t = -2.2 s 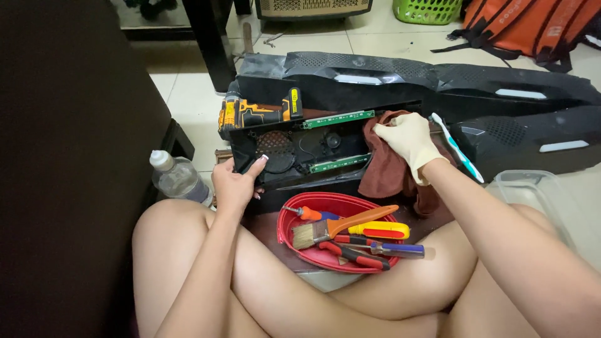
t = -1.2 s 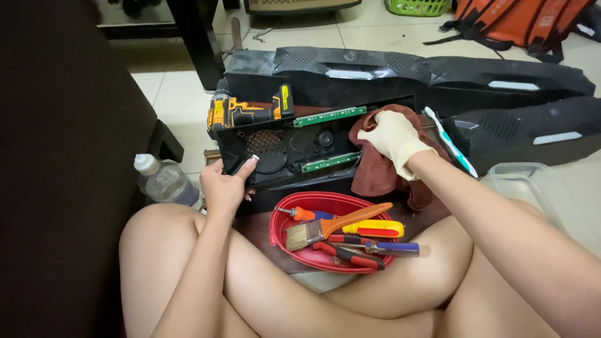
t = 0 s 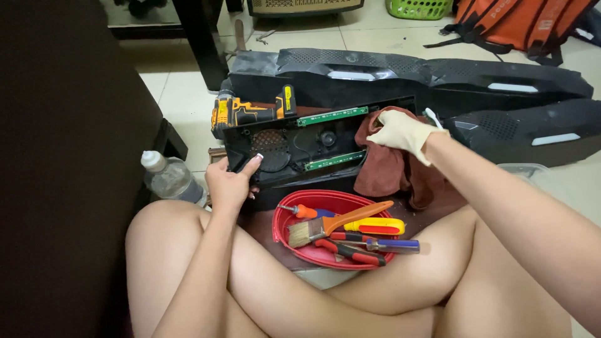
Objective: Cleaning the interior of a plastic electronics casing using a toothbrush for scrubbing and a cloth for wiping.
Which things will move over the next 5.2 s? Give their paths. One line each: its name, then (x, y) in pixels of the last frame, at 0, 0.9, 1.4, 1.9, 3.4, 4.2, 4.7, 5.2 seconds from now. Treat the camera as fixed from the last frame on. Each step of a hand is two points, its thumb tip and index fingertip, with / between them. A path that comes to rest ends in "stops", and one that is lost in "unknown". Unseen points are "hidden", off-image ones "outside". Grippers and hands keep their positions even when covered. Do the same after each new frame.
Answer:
brown cloth: (388, 164) (386, 165) (386, 165) (390, 162) (383, 164) (390, 166) (383, 165) (414, 153)
right hand: (366, 140)/(376, 136) (362, 139)/(376, 134) (361, 135)/(379, 134) (366, 134)/(375, 134) (362, 131)/(374, 129) (369, 138)/(377, 137) (363, 125)/(376, 129) (422, 129)/(420, 138)

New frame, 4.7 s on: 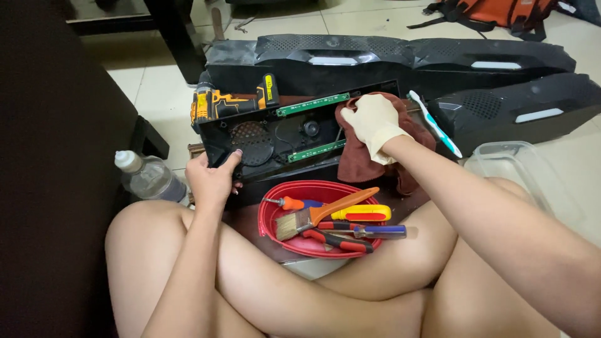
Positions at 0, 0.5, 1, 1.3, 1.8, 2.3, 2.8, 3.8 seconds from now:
brown cloth: (364, 150) (394, 136) (376, 150) (378, 152) (380, 156) (381, 156) (389, 160) (382, 162)
right hand: (342, 111)/(356, 114) (400, 111)/(399, 120) (382, 138)/(388, 138) (375, 142)/(381, 132) (386, 137)/(379, 133) (386, 132)/(380, 127) (380, 134)/(371, 130) (371, 137)/(373, 133)

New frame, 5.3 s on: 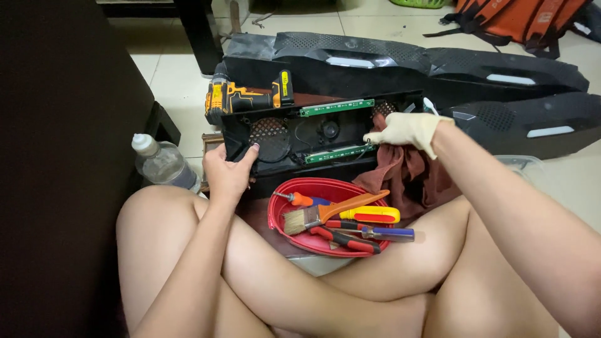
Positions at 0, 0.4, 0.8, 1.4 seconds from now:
brown cloth: (402, 167) (400, 161) (393, 163) (400, 154)
right hand: (366, 141)/(390, 146) (386, 116)/(392, 128) (370, 132)/(379, 136) (394, 133)/(392, 131)

